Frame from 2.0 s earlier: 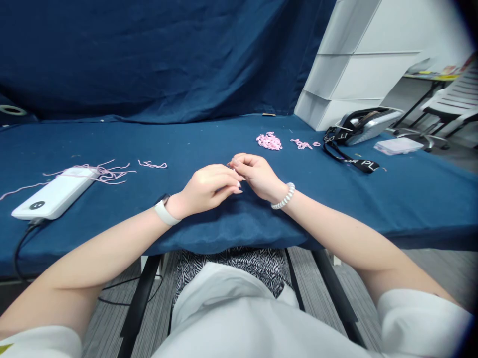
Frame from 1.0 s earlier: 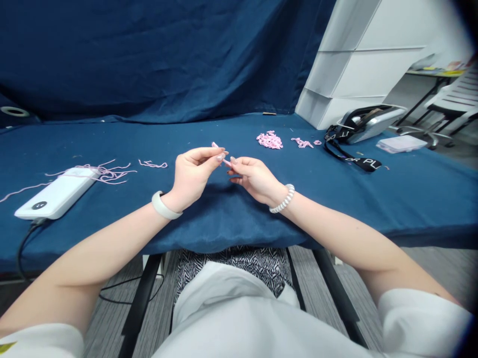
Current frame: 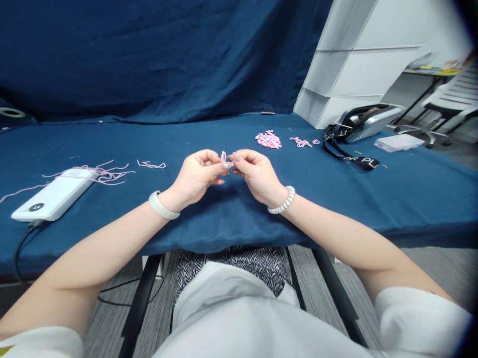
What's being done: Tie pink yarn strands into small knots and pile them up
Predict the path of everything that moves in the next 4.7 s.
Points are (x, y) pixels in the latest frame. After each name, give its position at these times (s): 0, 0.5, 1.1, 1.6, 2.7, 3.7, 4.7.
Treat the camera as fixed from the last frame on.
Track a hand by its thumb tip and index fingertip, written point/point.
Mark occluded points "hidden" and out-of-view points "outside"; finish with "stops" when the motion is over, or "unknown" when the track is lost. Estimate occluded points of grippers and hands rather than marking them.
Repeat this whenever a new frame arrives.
pink yarn strand: (226, 160) (230, 164) (230, 168) (231, 171) (232, 172) (229, 164) (228, 170)
left hand: (236, 166)/(218, 164) (235, 168)/(228, 168) (237, 172)/(229, 173) (240, 176)/(231, 175) (235, 169)/(224, 169) (232, 163)/(222, 167) (233, 167)/(222, 170)
right hand: (231, 156)/(232, 162) (230, 160)/(232, 163) (230, 165)/(230, 167) (230, 172)/(230, 172) (238, 148)/(235, 177) (233, 162)/(236, 172) (235, 165)/(240, 168)

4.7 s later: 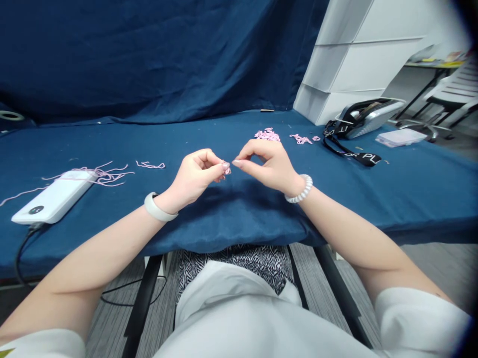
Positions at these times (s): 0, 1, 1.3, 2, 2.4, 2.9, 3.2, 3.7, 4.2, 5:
pink yarn strand: (227, 169) (229, 189) (229, 186) (228, 179) (230, 169) (230, 170) (229, 169) (229, 170) (230, 168) (233, 164)
left hand: (232, 166)/(221, 170) (236, 189)/(229, 189) (235, 186)/(226, 186) (232, 178)/(226, 174) (233, 172)/(230, 171) (234, 174)/(231, 173) (233, 174)/(227, 175) (229, 173)/(226, 175) (233, 171)/(228, 173) (230, 169)/(225, 169)
right hand: (234, 164)/(239, 166) (229, 192)/(232, 194) (229, 191)/(229, 193) (229, 179)/(234, 184) (228, 169)/(234, 174) (227, 171)/(233, 176) (225, 174)/(232, 177) (225, 167)/(233, 176) (228, 162)/(237, 175) (235, 151)/(241, 168)

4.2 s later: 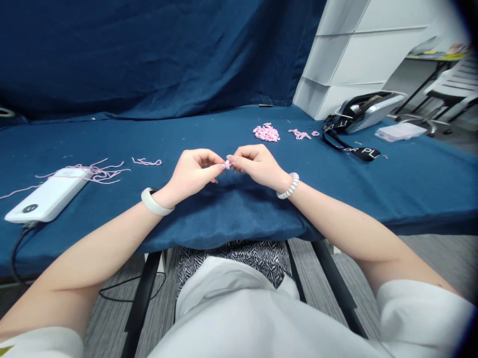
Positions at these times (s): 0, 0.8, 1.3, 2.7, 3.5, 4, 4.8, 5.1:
pink yarn strand: (227, 164) (230, 160) (228, 165) (227, 159) (225, 159) (227, 151) hidden hidden
left hand: (230, 167)/(225, 169) (227, 165)/(222, 165) (228, 168)/(224, 170) (229, 162)/(226, 165) (228, 160)/(221, 167) (210, 147)/(216, 154) (229, 183)/(233, 178) (215, 166)/(213, 163)
right hand: (224, 158)/(234, 171) (232, 147)/(239, 164) (220, 166)/(232, 174) (224, 156)/(232, 170) (222, 160)/(231, 168) (228, 151)/(235, 160) (284, 127)/(283, 135) (284, 127)/(284, 127)

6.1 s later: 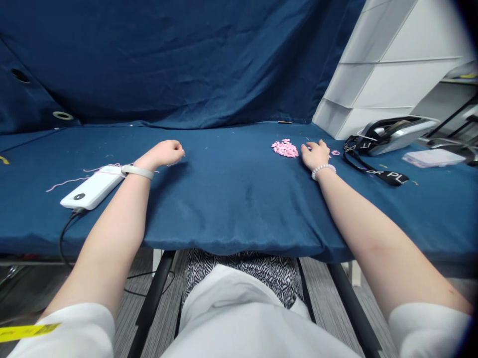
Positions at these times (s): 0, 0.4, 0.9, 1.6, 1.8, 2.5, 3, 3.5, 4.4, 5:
pink yarn strand: (181, 157) (219, 167) (238, 181) (253, 176) (250, 176) (258, 182) (252, 181) (249, 185) (249, 169) (252, 165)
left hand: (183, 156)/(181, 157) (226, 161)/(223, 160) (245, 178)/(242, 164) (248, 182)/(248, 186) (245, 172)/(241, 180) (249, 171)/(250, 177) (246, 168)/(246, 174) (245, 172)/(242, 176) (235, 152)/(233, 165) (235, 155)/(231, 156)
right hand: (303, 146)/(306, 145) (292, 147)/(293, 142) (241, 173)/(240, 177) (257, 151)/(261, 170) (259, 150)/(263, 172) (243, 169)/(245, 176) (245, 181)/(235, 158) (241, 187)/(234, 159) (252, 172)/(249, 175) (253, 165)/(256, 176)

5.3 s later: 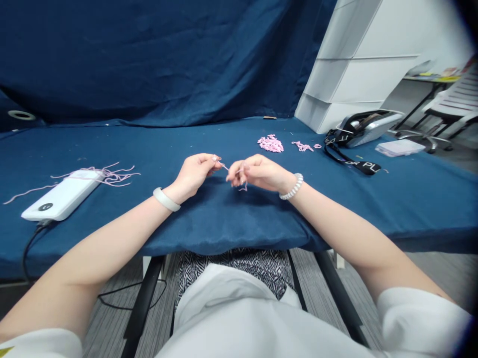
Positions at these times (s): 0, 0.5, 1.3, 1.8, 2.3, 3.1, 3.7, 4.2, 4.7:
pink yarn strand: (230, 171) (221, 176) (241, 164) (241, 169) (246, 167) (228, 169) (248, 164) (230, 166) (245, 170)
left hand: (221, 158)/(221, 162) (217, 153)/(218, 154) (241, 181)/(240, 182) (242, 177)/(243, 183) (243, 185)/(238, 188) (226, 158)/(228, 153) (232, 173)/(237, 174) (231, 161)/(232, 153) (241, 187)/(241, 189)
right hand: (244, 172)/(243, 184) (221, 205)/(227, 214) (253, 141)/(262, 157) (246, 153)/(254, 169) (254, 141)/(264, 155) (227, 168)/(242, 180) (258, 132)/(267, 158) (237, 156)/(242, 174) (250, 136)/(254, 160)

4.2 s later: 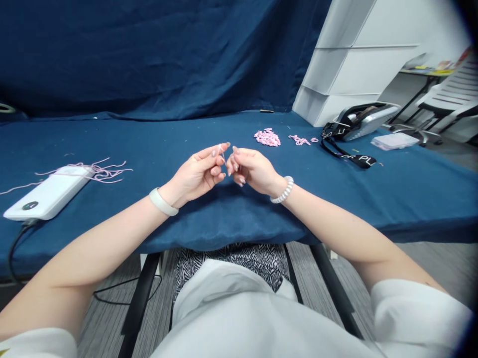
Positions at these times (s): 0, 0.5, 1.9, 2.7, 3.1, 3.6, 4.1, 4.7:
pink yarn strand: (225, 160) (241, 165) (227, 159) (227, 158) (232, 162) (233, 167) (227, 155) (231, 166)
left hand: (226, 155)/(227, 147) (237, 182)/(237, 185) (230, 157)/(233, 155) (230, 162)/(235, 158) (228, 171)/(237, 162) (238, 174)/(237, 177) (231, 159)/(236, 154) (230, 172)/(235, 168)
right hand: (232, 150)/(237, 168) (246, 129)/(250, 154) (222, 163)/(235, 178) (230, 161)/(242, 176) (227, 168)/(242, 181) (233, 162)/(244, 175) (226, 163)/(228, 177) (232, 166)/(238, 172)

